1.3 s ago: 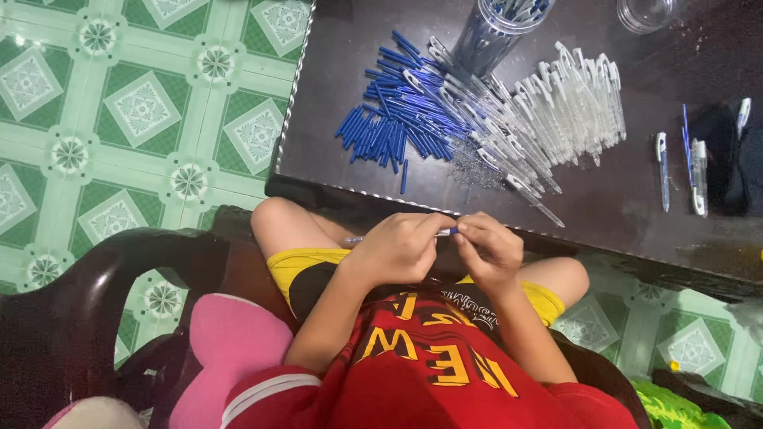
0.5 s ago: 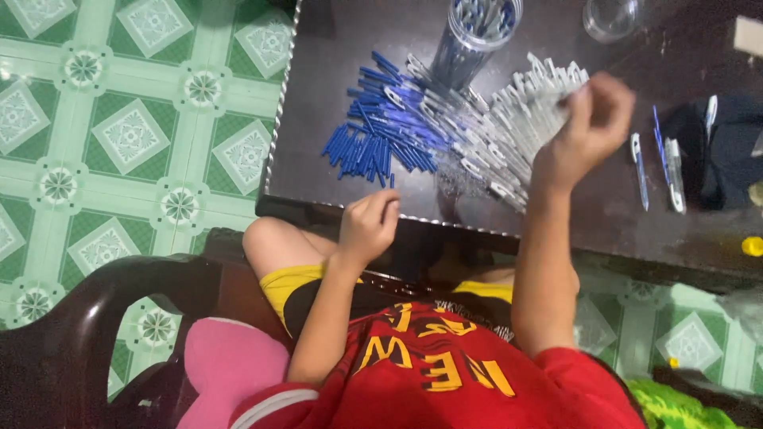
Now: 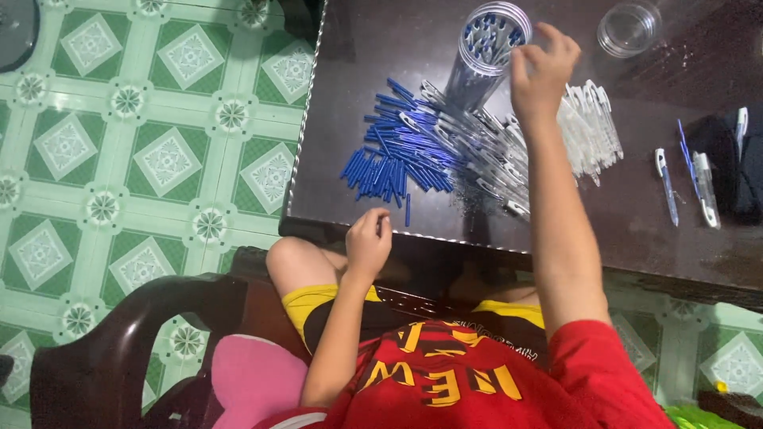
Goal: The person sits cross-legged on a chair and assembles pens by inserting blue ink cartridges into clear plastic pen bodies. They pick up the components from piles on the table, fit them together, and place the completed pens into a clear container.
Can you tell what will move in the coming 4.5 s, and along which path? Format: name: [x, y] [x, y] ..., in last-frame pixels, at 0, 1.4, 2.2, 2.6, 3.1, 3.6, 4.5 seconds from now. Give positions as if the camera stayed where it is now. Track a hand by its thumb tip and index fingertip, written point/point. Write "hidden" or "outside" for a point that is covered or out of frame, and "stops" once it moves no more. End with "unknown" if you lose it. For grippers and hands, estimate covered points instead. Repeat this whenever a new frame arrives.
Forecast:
clear pen body with white clip: hidden [415, 215] [418, 224] [429, 222] [425, 221] [439, 221] [450, 221]
left hand: [387, 220]/[390, 214] [430, 211]/[412, 196] [424, 224]/[427, 218] [435, 225]/[435, 218] [429, 220]/[431, 218] [444, 219]/[452, 219] [452, 223]/[461, 223]
right hand: [516, 46]/[512, 53] [481, 226]/[480, 225] [475, 197]/[478, 191] [493, 189]/[496, 173] [457, 217]/[464, 212] [451, 199]/[453, 195] [466, 196]/[470, 194]

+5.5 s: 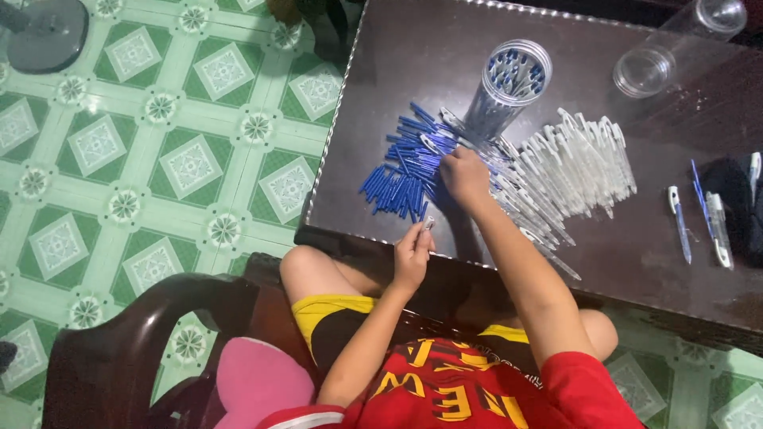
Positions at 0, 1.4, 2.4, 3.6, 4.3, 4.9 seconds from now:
clear pen body with white clip: [426, 228] [429, 228] [398, 244] [369, 261] [369, 262] [380, 265]
thin blue ink cartridge: hidden [458, 195] hidden [423, 252] [425, 256] [433, 263]
short blue plastic tube: hidden hidden [426, 215] [453, 251] [455, 252] [448, 261]
left hand: [426, 229]/[434, 225] [431, 230]/[439, 225] [399, 235]/[408, 239] [407, 255]/[414, 257] [407, 259]/[414, 259] [423, 265]/[423, 266]
right hand: [443, 165]/[444, 165] [463, 191]/[463, 189] [425, 235]/[424, 230] [463, 252]/[457, 250] [470, 251]/[463, 252] [464, 262]/[458, 262]

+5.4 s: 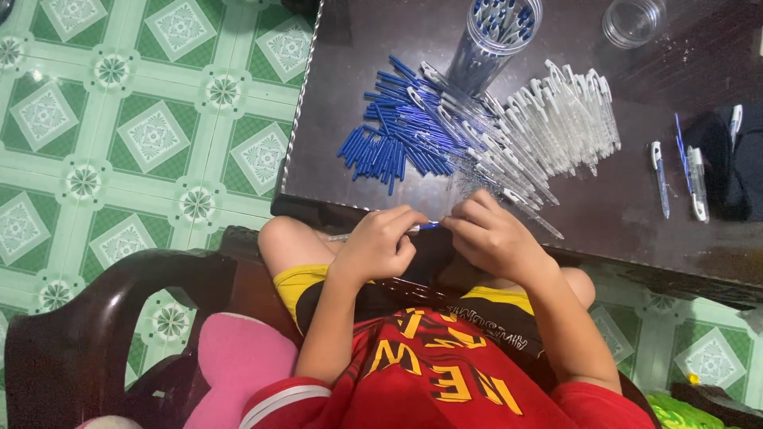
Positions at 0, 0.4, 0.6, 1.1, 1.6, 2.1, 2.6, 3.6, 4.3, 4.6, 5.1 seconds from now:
clear pen body with white clip: [379, 232] [398, 235] [404, 236] [424, 235] [448, 204] [548, 3] hidden hidden hidden hidden hidden
short blue plastic tube: [432, 224] [449, 230] [458, 233] hidden hidden hidden hidden hidden hidden hidden hidden
short blue plastic tube: [391, 184] [391, 184] [391, 184] [391, 184] [391, 184] [391, 184] [404, 168] [439, 189] [456, 193] [466, 195] [452, 194]
left hand: [407, 239]/[428, 223] [404, 242]/[439, 217] [410, 236]/[442, 218] [419, 236]/[437, 215] [438, 214]/[450, 186] [403, 188]/[392, 183] [401, 185]/[394, 186] [427, 207]/[436, 207] [467, 224]/[460, 204] [465, 214]/[462, 211] [452, 199]/[448, 199]
right hand: [452, 226]/[447, 225] [449, 236]/[433, 228] [462, 244]/[447, 217] [458, 221]/[421, 196] [457, 189]/[456, 185] outside [582, 48]/[568, 45] [506, 153]/[510, 154] [511, 161]/[516, 158] [506, 166]/[511, 163] [503, 160]/[510, 154]

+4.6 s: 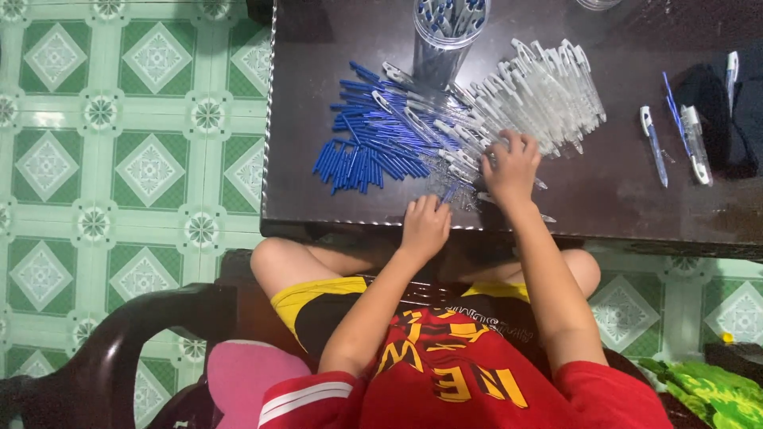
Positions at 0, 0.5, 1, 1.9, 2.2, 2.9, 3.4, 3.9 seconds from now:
clear pen body with white clip: hidden hidden [497, 147] [419, 210] [399, 212] [357, 222] [364, 216] [372, 217]
left hand: [450, 214]/[445, 212] [432, 202]/[428, 202] [428, 198]/[428, 199] [406, 198]/[410, 192] [389, 207]/[400, 198] [329, 196]/[353, 193] [340, 193]/[347, 180] [372, 198]/[377, 187]
right hand: [486, 157]/[490, 154] [483, 151]/[489, 144] [484, 145]/[485, 138] [420, 220]/[418, 213] [399, 222]/[396, 216] [400, 156]/[397, 150] [410, 131]/[413, 124] [406, 159]/[409, 157]

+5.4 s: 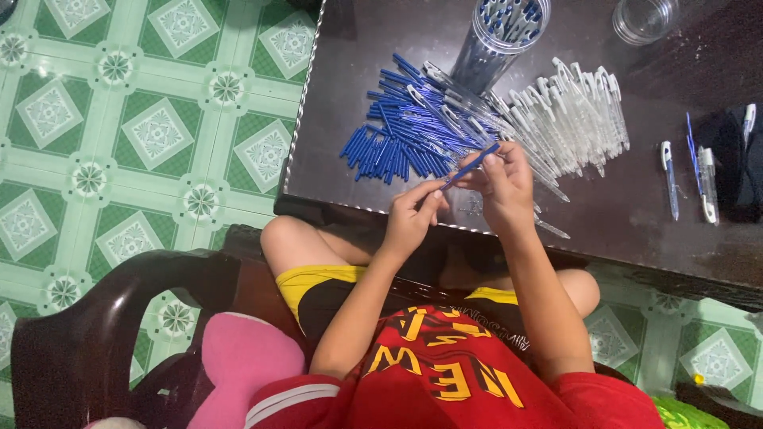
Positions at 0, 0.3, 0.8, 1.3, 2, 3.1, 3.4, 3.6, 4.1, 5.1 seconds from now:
short blue plastic tube: [480, 158] [482, 162] [477, 166] [486, 165] [463, 182] hidden hidden hidden hidden hidden
clear pen body with white clip: [411, 212] [408, 215] [406, 218] [411, 216] [429, 241] [422, 247] [418, 256] [434, 245] [491, 229] [579, 147]
left hand: [439, 192]/[450, 186] [440, 194]/[451, 186] [442, 196]/[454, 189] [448, 195]/[459, 186] [442, 214]/[463, 194] [439, 225]/[454, 196] [437, 225]/[447, 198] [448, 208]/[452, 189] [458, 251]/[478, 237] [450, 225]/[438, 188]
right hand: [490, 155]/[493, 150] [489, 160]/[494, 151] [484, 164]/[491, 157] [494, 165]/[500, 155] [462, 180]/[460, 157] [446, 227]/[434, 201] [442, 227]/[426, 206] [449, 204]/[442, 198] [546, 202]/[537, 193] [529, 148]/[536, 149]

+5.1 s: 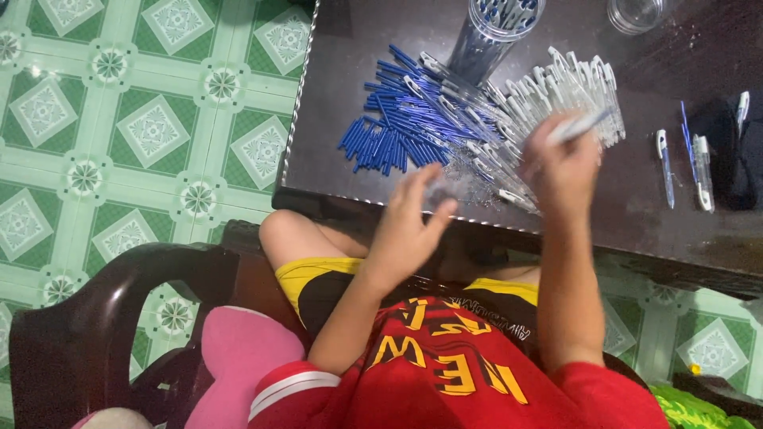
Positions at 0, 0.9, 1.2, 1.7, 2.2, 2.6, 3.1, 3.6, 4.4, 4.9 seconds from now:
clear pen body with white clip: hidden hidden hidden hidden [461, 138] [400, 169] [416, 180] [438, 187] [451, 181] [467, 176]
left hand: [452, 205]/[439, 170] [390, 161]/[380, 152] [391, 160]/[384, 157] [406, 166]/[399, 177] [443, 164]/[428, 142] [398, 166]/[407, 160] [419, 177]/[423, 178] [444, 188]/[435, 181] [452, 184]/[450, 176] [477, 177]/[476, 163]

